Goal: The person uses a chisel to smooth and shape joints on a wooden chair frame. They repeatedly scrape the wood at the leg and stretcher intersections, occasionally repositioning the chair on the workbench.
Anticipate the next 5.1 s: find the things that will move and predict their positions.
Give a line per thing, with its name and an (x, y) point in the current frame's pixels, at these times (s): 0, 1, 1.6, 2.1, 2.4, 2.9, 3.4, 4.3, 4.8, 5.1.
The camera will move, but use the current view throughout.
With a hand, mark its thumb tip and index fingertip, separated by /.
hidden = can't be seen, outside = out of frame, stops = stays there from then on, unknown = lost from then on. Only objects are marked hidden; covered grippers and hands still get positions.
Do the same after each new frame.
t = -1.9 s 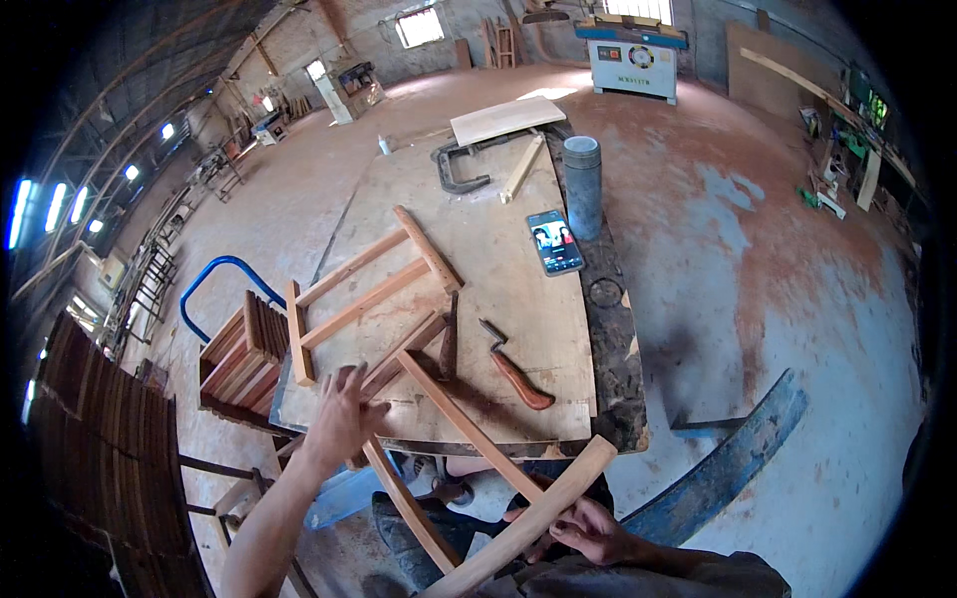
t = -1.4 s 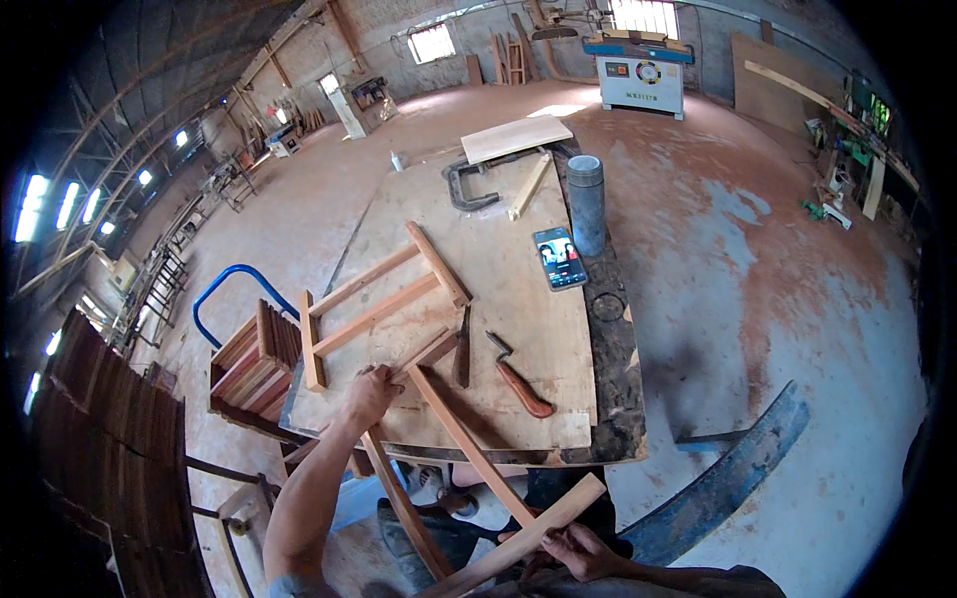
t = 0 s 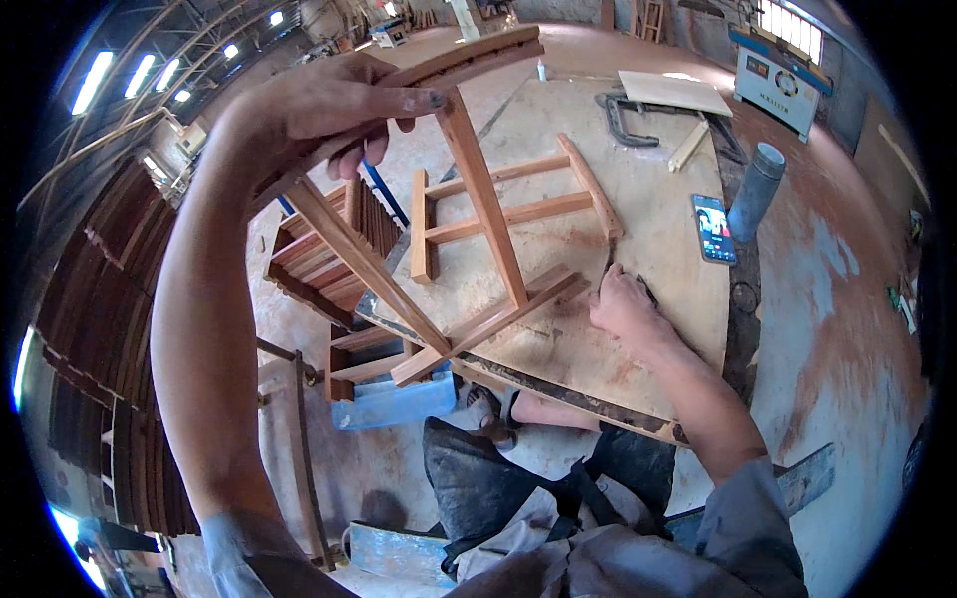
wooden chair frame with two slats: (426, 232) (417, 232) (418, 230) (405, 223) (408, 227) (409, 230) (383, 237) (470, 239) (396, 236) (399, 234)
straight chisel with brown handle: (607, 269) (579, 302) (565, 305) (520, 326) (516, 328) (507, 316) (463, 344) (508, 370) (455, 374) (445, 372)
left hand: (427, 95)/(392, 122) (380, 100)/(328, 75) (381, 106)/(338, 92) (464, 85)/(401, 106) (458, 94)/(396, 109) (441, 88)/(384, 107) (393, 110)/(365, 115) (462, 98)/(435, 106) (414, 87)/(346, 136) unknown
right hand: (587, 294)/(613, 280) (557, 370)/(552, 332) (547, 369)/(546, 327) (544, 384)/(535, 344) (548, 381)/(540, 342) (531, 369)/(521, 331) (497, 401)/(478, 368) (550, 392)/(533, 369) (505, 414)/(484, 388) (485, 418)/(469, 380)

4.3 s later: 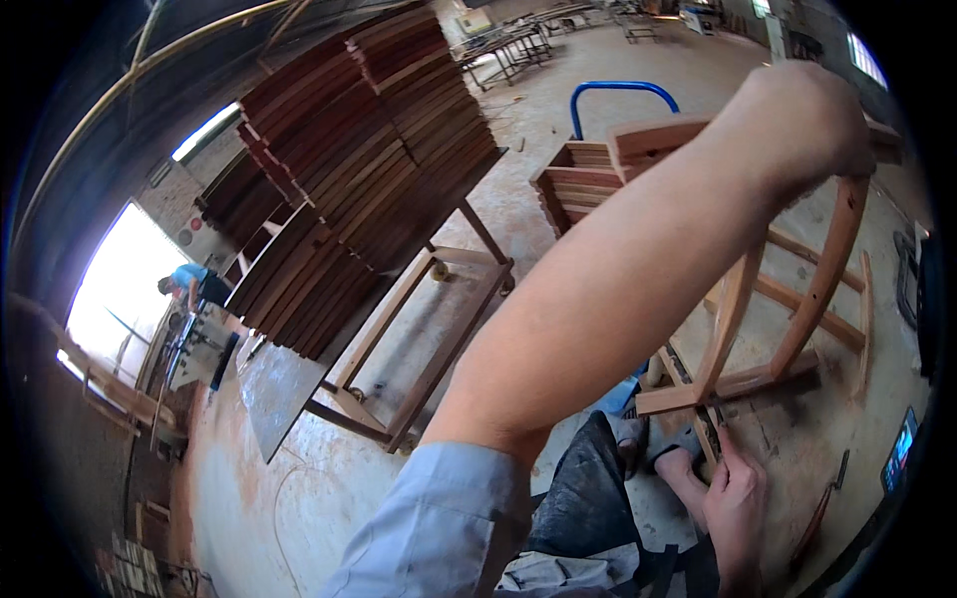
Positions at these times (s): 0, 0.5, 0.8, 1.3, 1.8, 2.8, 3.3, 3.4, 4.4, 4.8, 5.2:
wooden chair frame with two slats: (778, 292) (726, 242) (728, 242) (732, 242) (736, 243) (751, 255) (750, 243) (751, 241) (756, 248) (742, 241) (744, 247)
straight chisel with brown handle: (718, 429) (671, 408) (663, 399) (660, 382) (810, 388) (815, 381) stops
offset scraper with red handle: (818, 516) (818, 516) (818, 516) (818, 516) (818, 516) (807, 436) (776, 396) (776, 389) (751, 371) (745, 391) (731, 404)
left hand: (841, 156)/(805, 136) (814, 113)/(735, 106) unknown
right hand: (717, 462)/(718, 430) (673, 459)/(673, 423) (653, 451)/(665, 407) (651, 431)/(663, 386) (799, 424)/(813, 394) (795, 460)/(817, 423) (762, 422)/(768, 383) (761, 410)/(763, 375) (741, 399)/(749, 361) (741, 425)/(746, 387) (721, 448)/(730, 406)

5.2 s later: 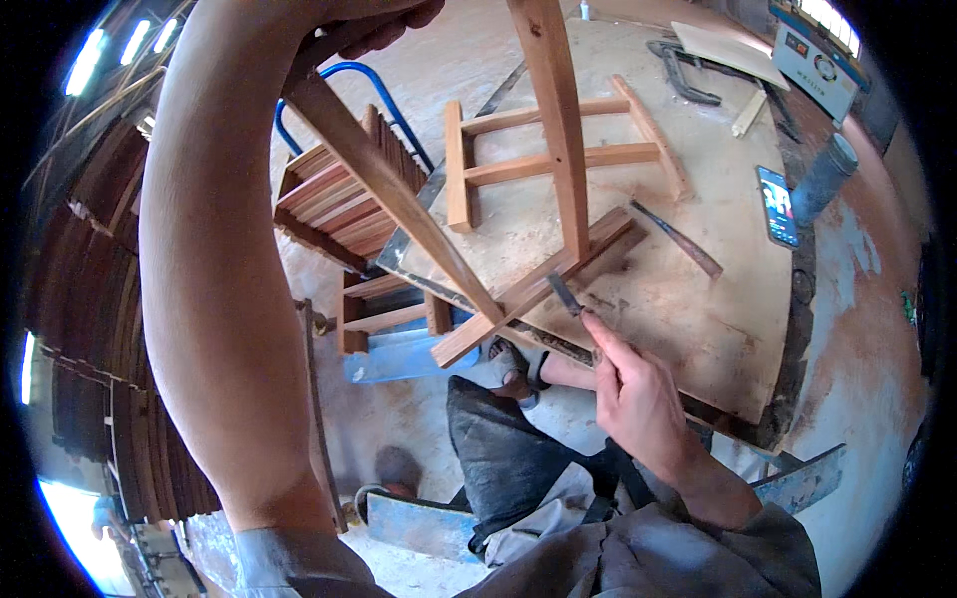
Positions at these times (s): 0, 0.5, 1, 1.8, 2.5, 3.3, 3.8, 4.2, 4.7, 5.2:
wooden chair frame with two slats: (478, 164) (471, 175) (489, 172) (506, 172) (498, 177) (508, 166) (492, 170) (510, 193) (527, 230) (456, 179)
wooden chair frame with two slats: (556, 139) (556, 139) (556, 139) (556, 139) (556, 139) (556, 139) (556, 139) (553, 137) (544, 115) outside
offset scraper with red handle: (586, 317) (528, 336) (515, 371) (506, 353) (493, 333) (531, 362) (705, 322) stops
left hand: outside outside outside outside/(437, 7) outside/(435, 4) outside outside/(472, 6) (593, 24)/(505, 12) (605, 74)/(533, 47) (491, 244)/(516, 199)
right hand: (604, 362)/(588, 317) (543, 371)/(529, 324) (544, 426)/(525, 369) (531, 400)/(518, 339) (519, 381)/(504, 325) (560, 395)/(540, 347) (699, 261)/(699, 239) (641, 176)/(654, 177) (628, 110)/(639, 108) (778, 18)/(786, 24)

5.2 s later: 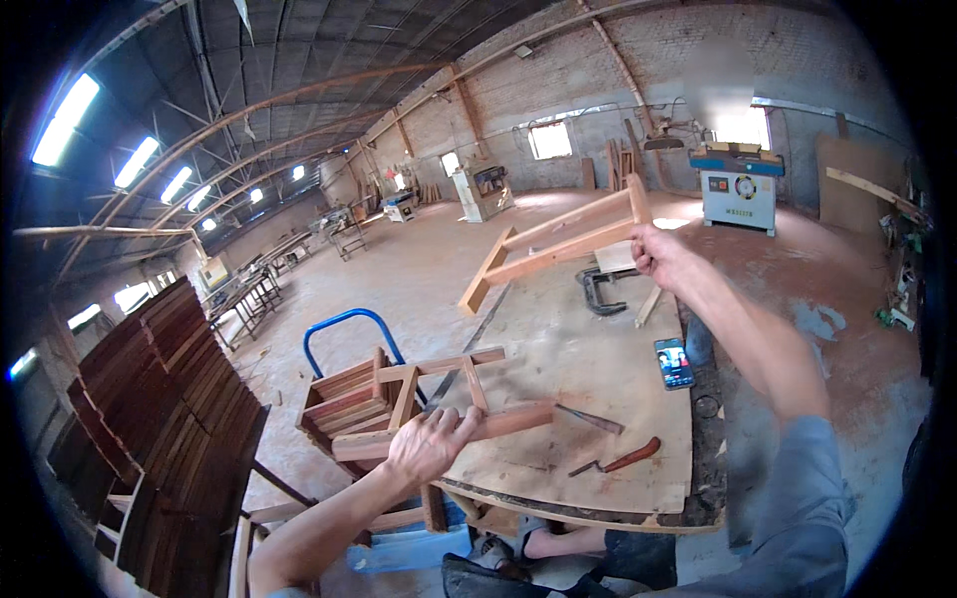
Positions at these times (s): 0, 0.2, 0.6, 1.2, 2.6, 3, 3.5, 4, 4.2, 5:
wooden chair frame with two slats: (441, 401) (478, 376) (500, 365) (521, 356) stops
wooden chair frame with two slats: (561, 239) (592, 195) (585, 275) (441, 396) (472, 400) (455, 404) (446, 400) (456, 398) (473, 406) (506, 404)
straight chisel with brown handle: (591, 419) (591, 419) (591, 419) (591, 419) (616, 472) (596, 473) (589, 471) (594, 466) (588, 462) (563, 479)
left hand: (461, 435)/(472, 410) (490, 407)/(500, 386) (500, 391)/(492, 369) (348, 328)/(338, 319) (494, 297)/(450, 294) (479, 299)/(439, 295) (467, 283)/(426, 276) (439, 289)/(449, 264) (446, 295)/(444, 270) (452, 358)/(421, 355)
right hand: (625, 233)/(631, 234) (694, 210)/(701, 215) (732, 334)/(730, 335) (539, 516)/(531, 502) (629, 506)/(634, 489) (601, 510)/(599, 478) (595, 511)/(589, 481) (608, 507)/(601, 479) (599, 496)/(592, 470) (593, 515)/(577, 488)

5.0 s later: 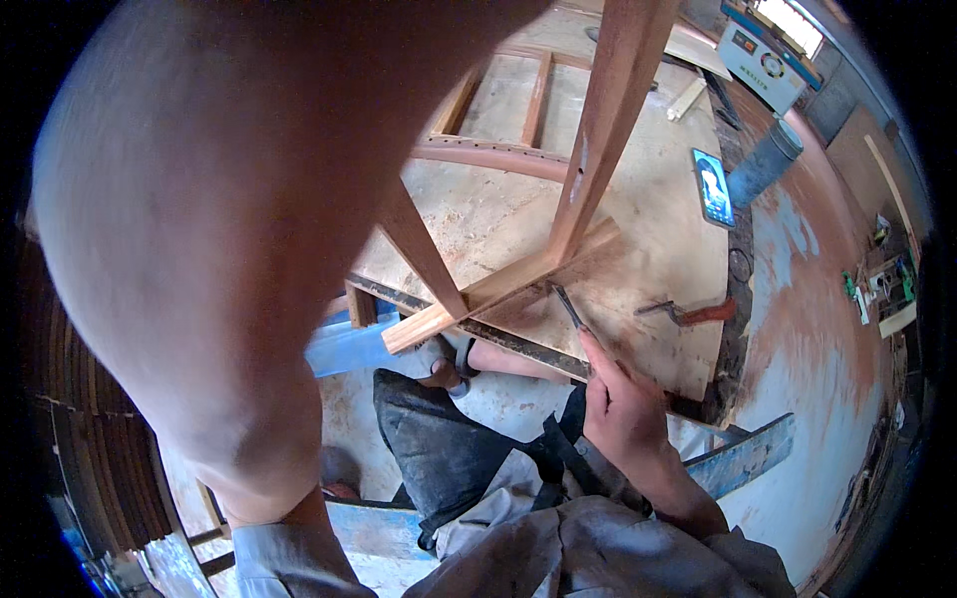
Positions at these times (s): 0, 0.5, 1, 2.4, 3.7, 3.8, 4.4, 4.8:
wooden chair frame with two slats: (501, 172) (514, 151) (522, 144) (466, 146) (457, 141) (455, 144) (473, 127) (479, 127)
straight chisel with brown handle: (582, 329) (576, 321) (572, 297) (521, 340) (512, 332) (514, 337) (500, 330) (492, 320)
left hand: (433, 27)/(329, 30) outside/(296, 45) outside outside outside outside outside outside
right hand: (599, 380)/(584, 333) (591, 363)/(575, 317) (585, 348)/(575, 306) (519, 401)/(509, 339) (510, 394)/(502, 336) (514, 396)/(505, 337) (505, 376)/(497, 320) (500, 367)/(490, 309)

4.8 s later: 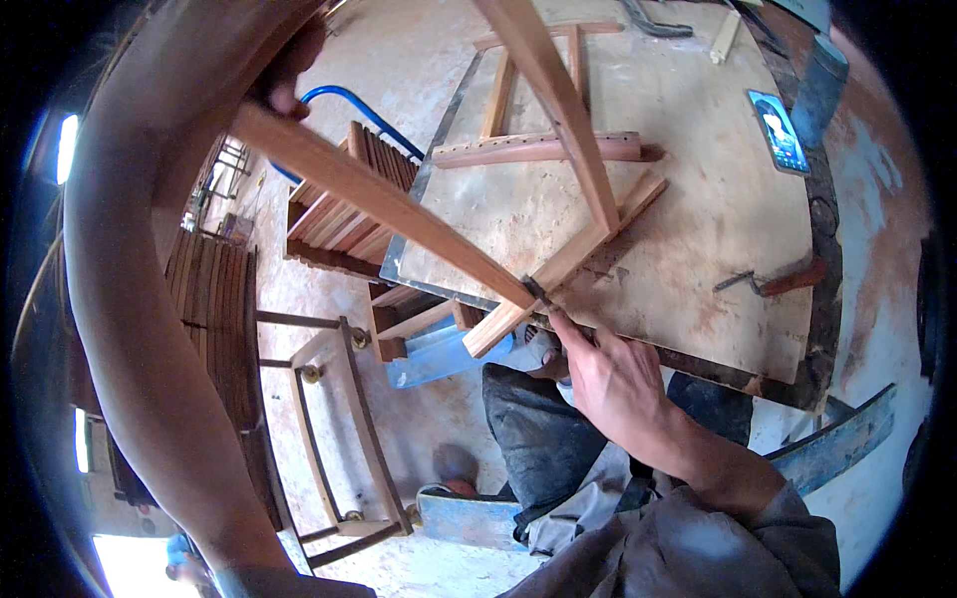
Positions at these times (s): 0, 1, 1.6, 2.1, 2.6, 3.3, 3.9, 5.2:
wooden chair frame with two slats: (471, 149) (444, 183) (453, 183) (509, 126) hidden hidden (483, 139) (499, 133)
straight chisel with brown handle: (562, 317) (542, 354) (538, 365) (559, 359) hidden hidden (744, 231) (754, 219)
offset scraper with red handle: (778, 281) (778, 281) (778, 281) (778, 281) (778, 281) (778, 281) (778, 281) (681, 253)
left hand: outside outside/(342, 58) (425, 339)/(416, 316) (490, 335)/(475, 311) (452, 351)/(441, 328) (513, 342)/(492, 311) outside outside
right hand: (582, 361)/(565, 304) (583, 396)/(566, 343) (589, 386)/(563, 344) (616, 385)/(584, 343) (612, 377)/(577, 329) (615, 382)/(577, 339) (763, 256)/(757, 233) (683, 289)/(668, 246)

